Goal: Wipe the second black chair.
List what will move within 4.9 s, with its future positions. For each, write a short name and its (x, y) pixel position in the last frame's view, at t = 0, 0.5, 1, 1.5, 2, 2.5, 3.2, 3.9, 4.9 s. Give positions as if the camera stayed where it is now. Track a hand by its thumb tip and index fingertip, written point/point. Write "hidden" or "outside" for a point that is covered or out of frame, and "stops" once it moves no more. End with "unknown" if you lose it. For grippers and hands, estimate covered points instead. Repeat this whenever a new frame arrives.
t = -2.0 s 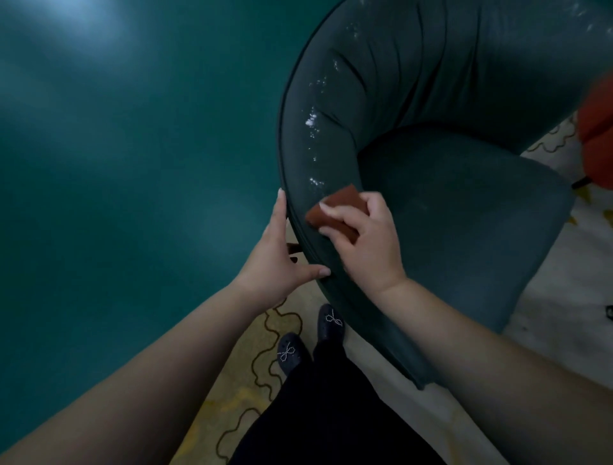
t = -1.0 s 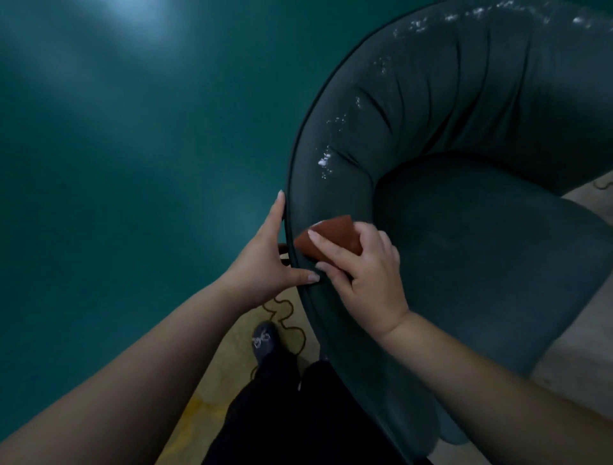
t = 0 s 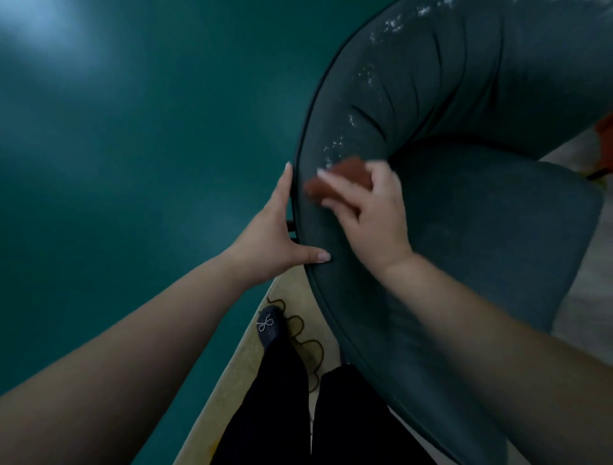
brown cleaning cloth: (340, 180) (351, 139) (345, 137) (331, 142) (359, 121) (367, 123) (404, 72) (395, 81) (387, 28)
left hand: (327, 256)/(289, 162) (322, 234)/(292, 141) (324, 233)/(291, 142) (322, 235)/(290, 145) (332, 188)/(302, 108) (335, 169)/(307, 94) (342, 131)/(341, 61) (351, 86)/(351, 33) (345, 80)/(380, 17)
right hand: (328, 195)/(321, 166) (338, 154)/(337, 124) (332, 146)/(330, 116) (318, 155)/(315, 126) (345, 134)/(348, 102) (352, 135)/(355, 101) (389, 72)/(405, 46) (378, 84)/(396, 52) (365, 32)/(377, 10)

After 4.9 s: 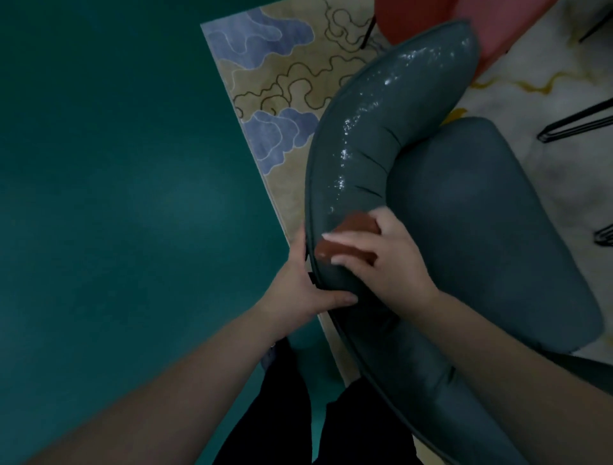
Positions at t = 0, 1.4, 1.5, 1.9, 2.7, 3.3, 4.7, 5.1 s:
brown cleaning cloth: (349, 239) (344, 146) (349, 134) (357, 118) (380, 94) (410, 73) (378, 79) (426, 41)
left hand: (352, 300)/(317, 220) (339, 230)/(309, 159) (335, 221)/(309, 151) (338, 197)/(320, 128) (339, 144)/(338, 105) (354, 110)/(334, 99) (357, 107)/(336, 97) (362, 102)/(337, 95)
right hand: (332, 255)/(324, 230) (328, 154)/(328, 135) (332, 142)/(334, 123) (340, 121)/(343, 106) (363, 93)/(368, 80) (394, 72)/(408, 50) (365, 89)/(363, 71) (413, 45)/(415, 25)

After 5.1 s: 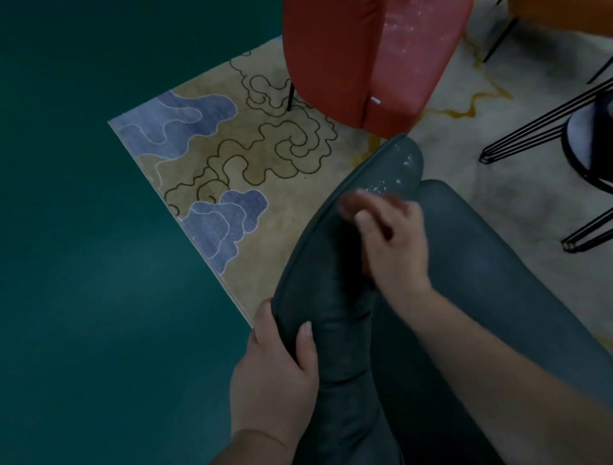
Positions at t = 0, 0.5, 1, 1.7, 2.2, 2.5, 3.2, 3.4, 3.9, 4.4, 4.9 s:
brown cleaning cloth: (371, 207) (384, 176) (347, 220) (335, 234) (356, 204) (377, 204) (411, 151) (415, 142) (419, 138) (412, 161) (396, 287)
left hand: (314, 335)/(277, 293) (311, 329)/(276, 294) (311, 327)/(279, 296) (308, 324)/(275, 297) (307, 326)/(279, 297) (314, 245)/(300, 242) (367, 200)/(338, 175) (368, 199)/(341, 173) (361, 197)/(340, 173) (349, 191)/(338, 177) (326, 231)/(324, 215)
right hand: (356, 214)/(352, 189) (367, 175)/(374, 152) (331, 233)/(329, 204) (317, 246)/(314, 219) (343, 209)/(344, 185) (365, 203)/(369, 179) (399, 155)/(407, 135) (407, 139)/(412, 118) (422, 125)/(423, 113) (409, 157)/(417, 139) (392, 282)/(389, 260)

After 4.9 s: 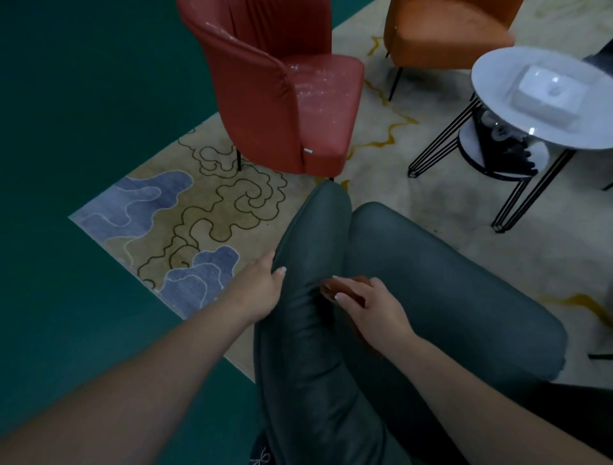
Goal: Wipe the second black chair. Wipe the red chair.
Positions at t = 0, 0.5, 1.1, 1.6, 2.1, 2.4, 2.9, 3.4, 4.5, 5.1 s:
brown cleaning cloth: (345, 292) (291, 323) (114, 278) (165, 184) (187, 122) (203, 98) (291, 59) (347, 35) outside outside
left hand: (283, 264)/(280, 253) (165, 345)/(164, 297) outside (61, 196)/(76, 169) (99, 113)/(114, 96) (128, 86)/(145, 73) (222, 53)/(233, 41) (287, 32)/(298, 21) (363, 9)/(357, 4) (334, 8)/(321, 3)
right hand: (340, 289)/(335, 274) (273, 324)/(280, 287) (81, 274)/(126, 244) (144, 175)/(174, 162) (171, 113)/(195, 109) (189, 89)/(213, 87) (279, 51)/(296, 49) (338, 27)/(352, 29) outside outside

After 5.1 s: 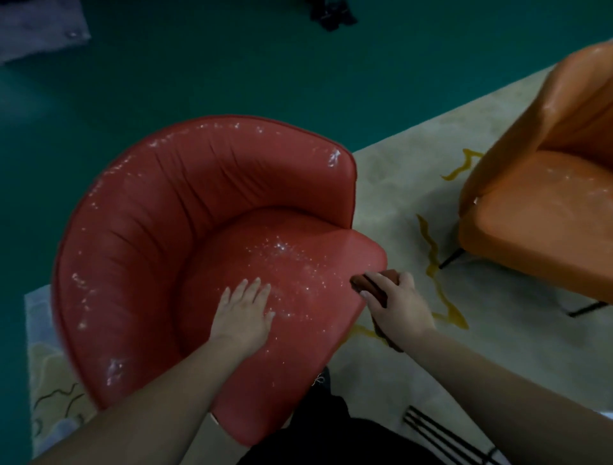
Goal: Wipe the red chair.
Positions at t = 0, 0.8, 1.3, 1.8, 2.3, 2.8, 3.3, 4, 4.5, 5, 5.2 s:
brown cleaning cloth: (374, 286) (278, 241) (255, 313) (243, 359) (249, 366) (256, 365) (260, 355) (276, 378) (290, 360) (283, 352) (276, 352)
left hand: (273, 306)/(266, 276) (231, 341)/(205, 334) (257, 376)/(233, 383) (258, 398)/(238, 407) (262, 398)/(241, 406) (270, 404)/(248, 416) (280, 404)/(258, 417) (285, 400)/(263, 414) (287, 398)/(264, 412) (288, 398)/(267, 408) (283, 389)/(261, 398)
right hand: (363, 289)/(369, 268) (276, 249)/(259, 237) (259, 325)/(237, 309) (253, 364)/(234, 363) (260, 364)/(243, 372) (267, 364)/(252, 373) (269, 356)/(254, 363) (287, 378)/(274, 387) (301, 359)/(289, 372) (292, 351)/(280, 362) (285, 355)/(271, 361)

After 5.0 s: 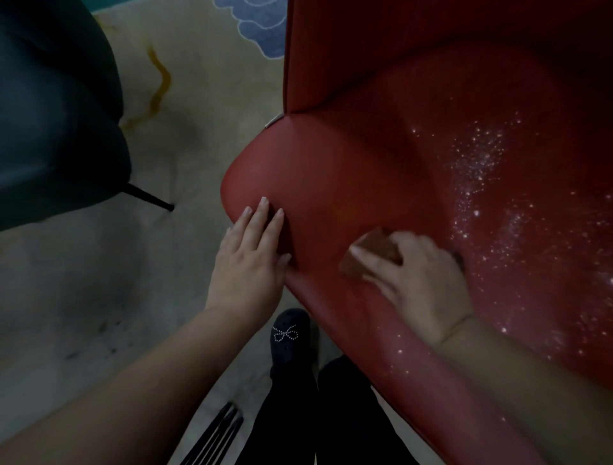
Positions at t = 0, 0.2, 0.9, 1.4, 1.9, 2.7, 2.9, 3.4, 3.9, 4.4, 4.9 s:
brown cleaning cloth: (372, 254) (375, 239) (435, 142) (458, 107) (488, 102) (572, 108) (523, 138) (578, 156) outside outside outside
left hand: (285, 254)/(276, 212) (302, 246)/(293, 202) (359, 209)/(355, 165) (375, 181)/(368, 146) (413, 170)/(406, 137) (451, 168)/(444, 137) (456, 175)/(452, 140) (482, 181)/(482, 146) (503, 191)/(507, 155) (518, 193)/(529, 159) (512, 193)/(526, 158)
right hand: (369, 274)/(352, 246) (364, 259)/(357, 227) (420, 156)/(424, 127) (443, 116)/(452, 91) (469, 111)/(485, 85) (548, 114)/(569, 92) (498, 148)/(510, 120) (563, 161)/(577, 135) outside outside outside

